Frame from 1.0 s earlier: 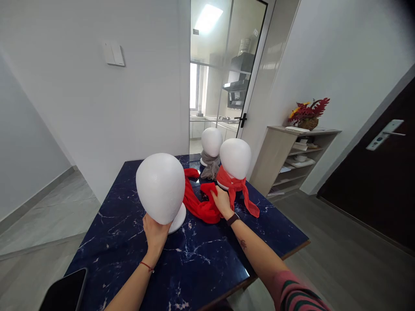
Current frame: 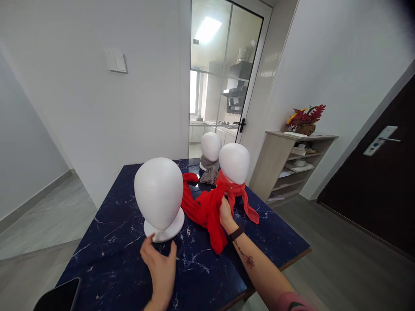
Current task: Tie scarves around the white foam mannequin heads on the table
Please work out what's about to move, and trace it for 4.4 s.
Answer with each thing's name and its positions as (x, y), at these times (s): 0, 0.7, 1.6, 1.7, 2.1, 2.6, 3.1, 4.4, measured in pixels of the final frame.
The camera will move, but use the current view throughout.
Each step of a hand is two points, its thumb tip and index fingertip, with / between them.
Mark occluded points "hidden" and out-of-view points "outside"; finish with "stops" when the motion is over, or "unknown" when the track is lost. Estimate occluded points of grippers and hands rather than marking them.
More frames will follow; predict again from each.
bright red scarf: (207, 211) (194, 227) (206, 236) (206, 236) (208, 245) (209, 243) (220, 242) (248, 196)
left hand: (172, 238)/(156, 230) (198, 233)/(198, 227) (192, 245)/(198, 231) (194, 243)/(201, 239) (203, 260)/(200, 264) (174, 259)/(185, 249) (174, 257)/(180, 242) (217, 277)/(222, 263)
right hand: (220, 193)/(215, 193) (204, 227)/(200, 224) (250, 192)/(238, 198) (255, 191)/(241, 197) (267, 193)/(251, 196) (324, 197)/(291, 195) (291, 171)/(281, 182) (275, 180)/(288, 150)

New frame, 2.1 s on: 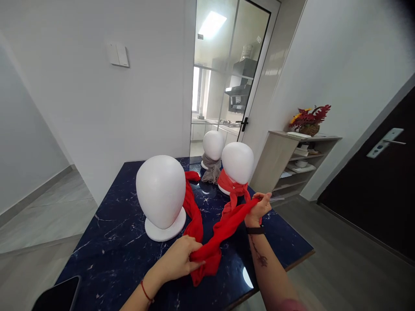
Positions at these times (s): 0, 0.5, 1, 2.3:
bright red scarf: (211, 246) (212, 245) (224, 243) (253, 197)
left hand: (206, 261)/(203, 266) (176, 260)/(187, 249) (175, 258)/(182, 243) (219, 278)/(224, 264)
right hand: (272, 194)/(255, 197) (335, 200)/(298, 197) (299, 172)/(288, 184) (286, 181)/(300, 150)

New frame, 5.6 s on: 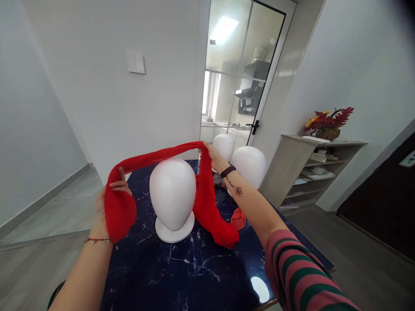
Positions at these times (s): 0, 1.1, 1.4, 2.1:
bright red scarf: (205, 186) (205, 212) stops
left hand: (110, 183)/(117, 171) (157, 227)/(163, 223) unknown
right hand: (203, 138)/(201, 147) (192, 217)/(194, 213) (189, 219)/(193, 216) (188, 222)/(193, 218)

